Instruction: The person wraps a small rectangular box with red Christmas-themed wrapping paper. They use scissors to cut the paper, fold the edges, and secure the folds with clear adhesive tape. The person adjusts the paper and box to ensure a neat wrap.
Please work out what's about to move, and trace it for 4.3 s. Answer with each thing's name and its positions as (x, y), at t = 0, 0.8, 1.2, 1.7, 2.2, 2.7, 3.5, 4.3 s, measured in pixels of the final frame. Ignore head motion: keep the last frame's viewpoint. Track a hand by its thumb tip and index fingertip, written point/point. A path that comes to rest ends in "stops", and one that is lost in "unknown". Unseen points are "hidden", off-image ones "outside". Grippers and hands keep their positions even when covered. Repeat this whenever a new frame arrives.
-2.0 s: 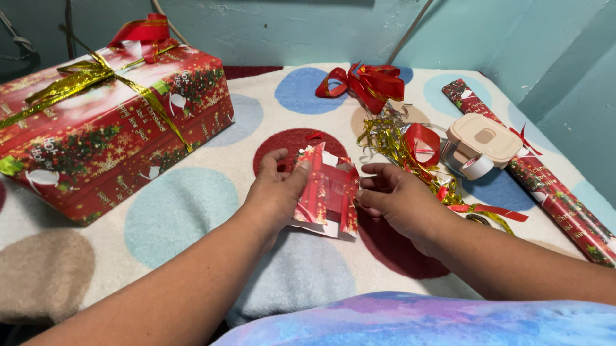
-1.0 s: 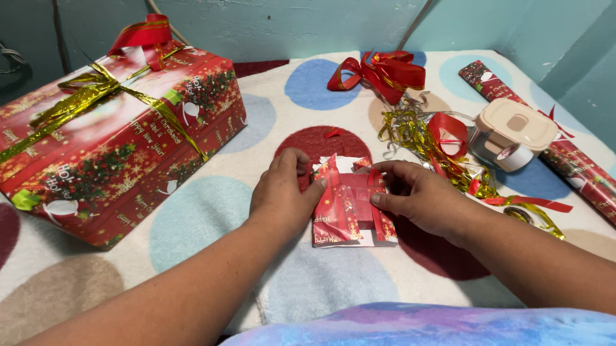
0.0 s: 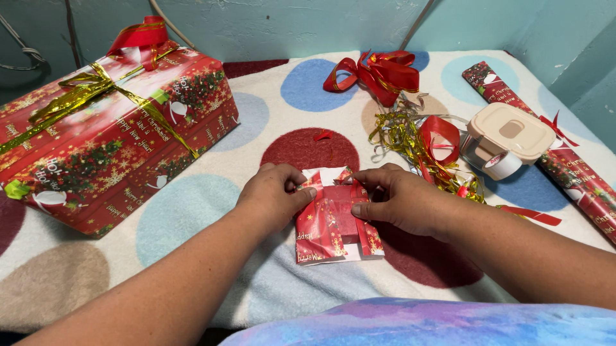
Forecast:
small red box: (340, 211) (340, 210) (339, 210) (338, 215) (346, 225) (349, 226) (344, 221) (350, 220)
cut sheet of red Christmas wrapping paper: (335, 217) (334, 218) (333, 217) (331, 221) (334, 228) (335, 228) (336, 225) (343, 228)
left hand: (313, 195)/(299, 187) (312, 195)/(303, 189) (312, 193)/(305, 180) (299, 180)/(296, 179) (312, 197)/(302, 178) (315, 203)/(281, 161) (315, 201)/(313, 196) (339, 189)/(339, 184)
right hand: (350, 212)/(352, 183) (348, 215)/(347, 177) (349, 213)/(351, 183) (347, 192)/(346, 185) (328, 197)/(337, 189) (313, 186)/(324, 187) (351, 188)/(354, 181) (373, 196)/(371, 189)

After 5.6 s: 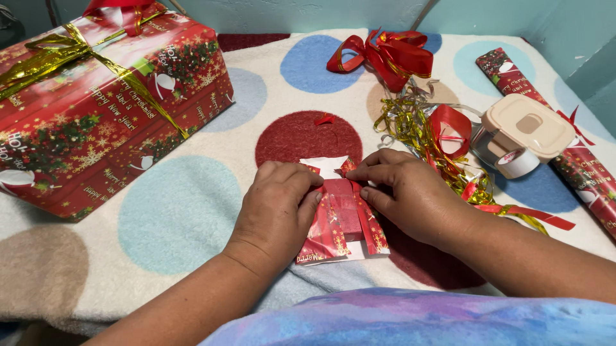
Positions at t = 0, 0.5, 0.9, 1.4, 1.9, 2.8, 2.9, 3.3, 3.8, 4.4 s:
small red box: (343, 207) (341, 207) (338, 204) (338, 206) (342, 195) (328, 162) (329, 167) (336, 190) (337, 201) (341, 203)
cut sheet of red Christmas wrapping paper: (336, 212) (335, 213) (330, 208) (330, 211) (333, 203) (329, 161) (330, 166) (326, 195) (327, 208) (328, 211)
left hand: (317, 196)/(318, 186) (320, 189)/(321, 177) (300, 226)/(309, 209) (280, 251)/(320, 220) (304, 251)/(323, 206) (332, 186)/(320, 164) (333, 188)/(327, 164) (325, 239)/(328, 202) (319, 197)/(310, 166) (319, 202)/(316, 193)
right hand: (362, 195)/(349, 178) (361, 197)/(347, 177) (376, 225)/(356, 210) (383, 251)/(355, 216) (382, 216)/(376, 202) (368, 164)/(361, 159) (366, 164)/(361, 165) (359, 221)/(353, 214) (355, 215)/(351, 174) (357, 217)/(348, 175)

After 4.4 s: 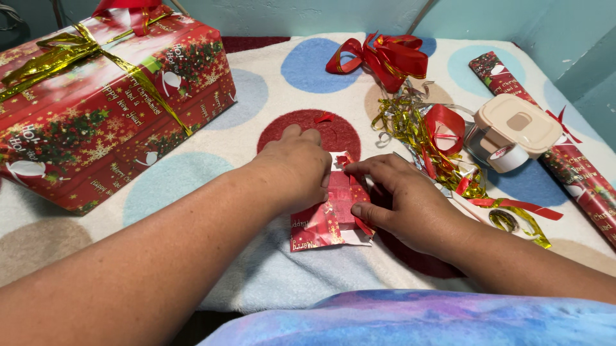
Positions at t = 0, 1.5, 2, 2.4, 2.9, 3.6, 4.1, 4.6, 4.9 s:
small red box: (340, 198) (320, 198) (412, 132) (407, 156) (397, 165) (394, 176) (444, 142) (381, 165) (340, 177)
cut sheet of red Christmas wrapping paper: (327, 207) (288, 204) (301, 181) (303, 180) (352, 206) (342, 188) (347, 190) (316, 192) (289, 191)
left hand: (318, 198)/(315, 188) (273, 198)/(262, 178) (268, 192)/(257, 179) (250, 159)/(250, 162) (347, 185)/(346, 177) (350, 225)/(345, 183) (348, 226)/(344, 182) (339, 232)/(329, 179) (302, 227)/(289, 180)
right hand: (355, 212)/(346, 170) (336, 236)/(306, 160) (414, 135)/(406, 130) (413, 157)/(414, 127) (391, 186)/(424, 132) (384, 202)/(406, 158) (459, 120)/(434, 126) (405, 190)/(366, 171) (368, 177)/(356, 164)

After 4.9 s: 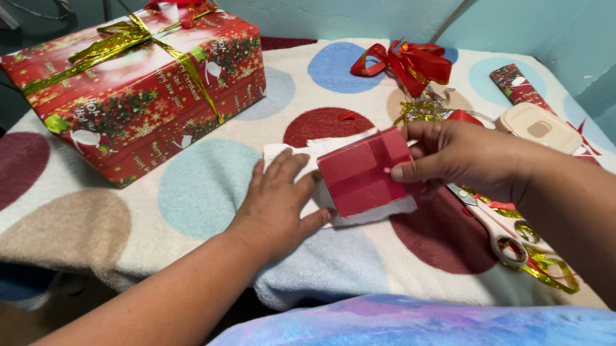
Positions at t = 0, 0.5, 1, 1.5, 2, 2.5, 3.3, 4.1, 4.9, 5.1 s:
small red box: (367, 172) (334, 168) (333, 174) (328, 195) (327, 175) (330, 176) (363, 176) stops
cut sheet of red Christmas wrapping paper: (318, 181) (299, 178) (302, 176) (310, 170) (308, 175) (308, 177) (319, 175) (352, 186) stops
left hand: (328, 216)/(318, 171) (285, 175)/(289, 153) (269, 170)/(240, 129) (287, 161)/(257, 122) (286, 171)/(265, 130) (288, 174)/(267, 132) (291, 172)/(265, 136) (302, 151)/(287, 143) (300, 160)/(282, 144) (302, 154)/(291, 152)
right hand: (397, 172)/(384, 160) (327, 145)/(321, 135) (342, 162)/(340, 127) (358, 182)/(352, 160) (349, 160)/(346, 127) (338, 218)/(346, 126) (381, 164)/(412, 121) (416, 177)/(414, 176) (424, 166)/(421, 171) (422, 165)/(420, 171)

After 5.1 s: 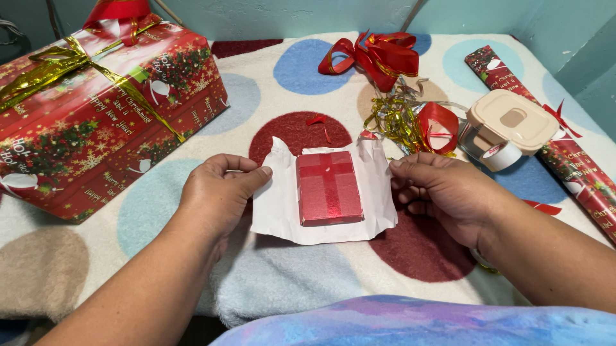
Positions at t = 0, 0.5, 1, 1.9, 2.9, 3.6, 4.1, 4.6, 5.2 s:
small red box: (329, 188) (329, 188) (333, 186) (335, 190) (349, 182) (351, 184) (349, 183) (353, 186) (355, 184)
cut sheet of red Christmas wrapping paper: (324, 192) (346, 193) (317, 195) (339, 192) (343, 189) (343, 193) (345, 194) stops
left hand: (269, 169)/(259, 167) (256, 154)/(271, 176) (283, 182)/(276, 188) (310, 166)/(308, 171) (335, 208)/(341, 189) (336, 209)/(343, 192) (338, 211)/(342, 194) (338, 211)/(340, 197) (338, 206)/(329, 185)
right hand: (397, 167)/(395, 174) (417, 124)/(426, 113) (325, 225)/(310, 185) (348, 225)/(331, 205) (362, 221)/(367, 222) (357, 194)/(343, 173) (341, 246)/(346, 173) (355, 246)/(365, 166) (350, 258)/(357, 177)

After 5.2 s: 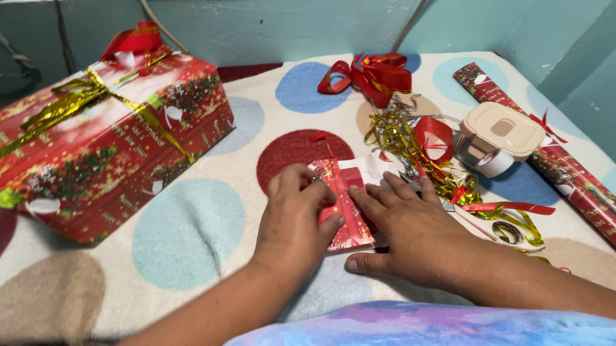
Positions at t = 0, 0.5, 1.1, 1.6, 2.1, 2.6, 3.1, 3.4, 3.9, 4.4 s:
small red box: (354, 195) (356, 178) (350, 177) (331, 197) (304, 182) (301, 180) (319, 196) hidden hidden hidden
cut sheet of red Christmas wrapping paper: (348, 204) (348, 191) (345, 185) (331, 212) (315, 186) (312, 185) (321, 199) (338, 214) (345, 214) (338, 209)
left hand: (339, 217)/(329, 197) (342, 216)/(334, 177) (350, 221)/(336, 176) (323, 209)/(314, 191) (294, 179)/(291, 165) (291, 179)/(289, 166) (309, 198)/(304, 183) (330, 201)/(329, 191) (331, 205)/(328, 180) (309, 206)/(311, 170)
right hand: (354, 268)/(355, 188) (359, 250)/(358, 176) (354, 247)/(351, 168) (343, 272)/(330, 197) (390, 148)/(404, 114) (353, 174)/(367, 146) (357, 175)/(350, 150) (337, 186)/(332, 154) (332, 189)/(328, 155) (355, 161)/(349, 144)

